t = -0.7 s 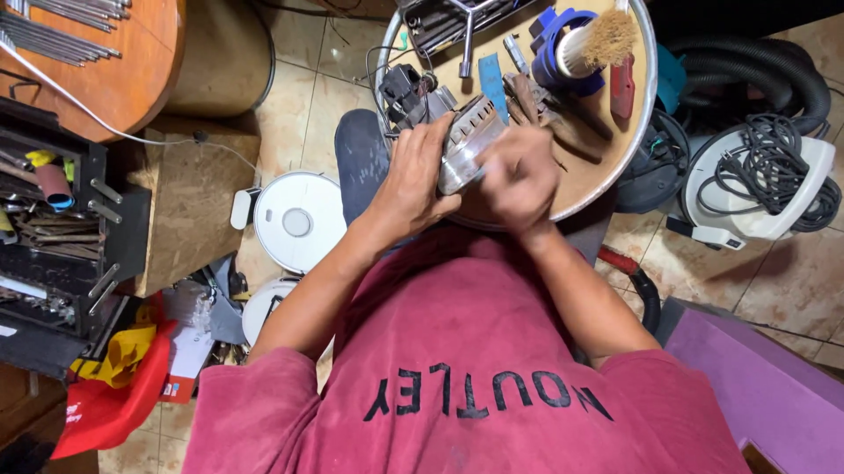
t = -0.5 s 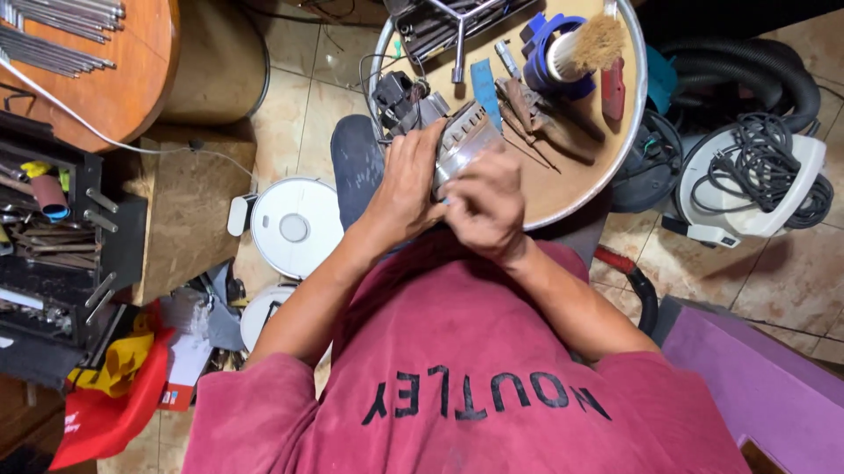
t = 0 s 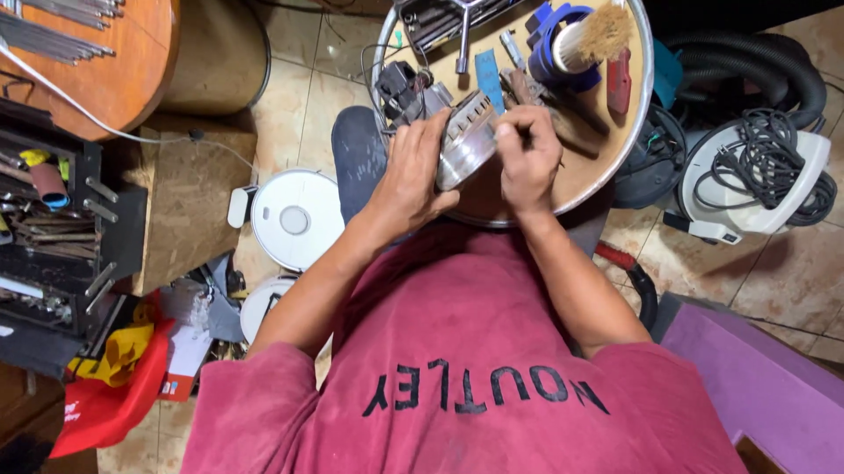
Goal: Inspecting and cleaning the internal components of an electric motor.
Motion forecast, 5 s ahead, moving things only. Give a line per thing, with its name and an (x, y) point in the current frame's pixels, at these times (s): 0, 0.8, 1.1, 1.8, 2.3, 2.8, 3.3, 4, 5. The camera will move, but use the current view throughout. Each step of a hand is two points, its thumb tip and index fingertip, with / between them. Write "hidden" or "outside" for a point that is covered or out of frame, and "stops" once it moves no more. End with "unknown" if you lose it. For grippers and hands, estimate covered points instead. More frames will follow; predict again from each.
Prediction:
small piece of sandpaper: hidden hidden hidden hidden hidden (491, 126) (494, 136) (474, 136) (478, 138)
left hand: (457, 198)/(445, 112) (471, 195)/(444, 113) (453, 199)/(446, 113) (454, 198)/(444, 112) (454, 198)/(445, 112) (466, 187)/(435, 118) (458, 186)/(437, 124) (469, 187)/(440, 122) (475, 195)/(450, 122)
right hand: (507, 126)/(503, 128) (442, 179)/(444, 185) (492, 143)/(491, 150) (458, 177)/(461, 176) (506, 128)/(502, 128) (503, 137)/(493, 120) (502, 145)/(494, 129) (471, 153)/(471, 142) (468, 146)/(486, 131)

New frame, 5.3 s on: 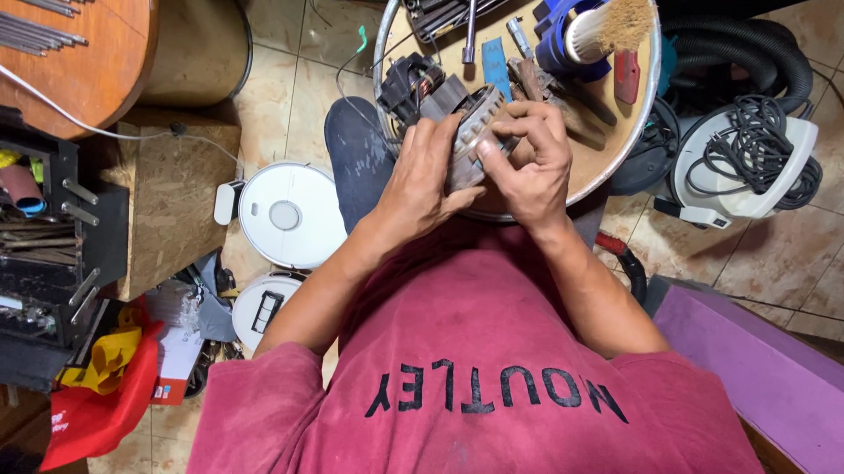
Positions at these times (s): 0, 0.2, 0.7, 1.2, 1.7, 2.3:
small piece of sandpaper: (492, 134) (481, 145) (494, 135) (483, 146) (482, 150) (493, 134)
right hand: (483, 142)/(497, 132) (459, 168)/(475, 160) (482, 145)/(494, 139) (469, 160)/(483, 154) (469, 153)/(480, 153) (485, 140)/(492, 136)

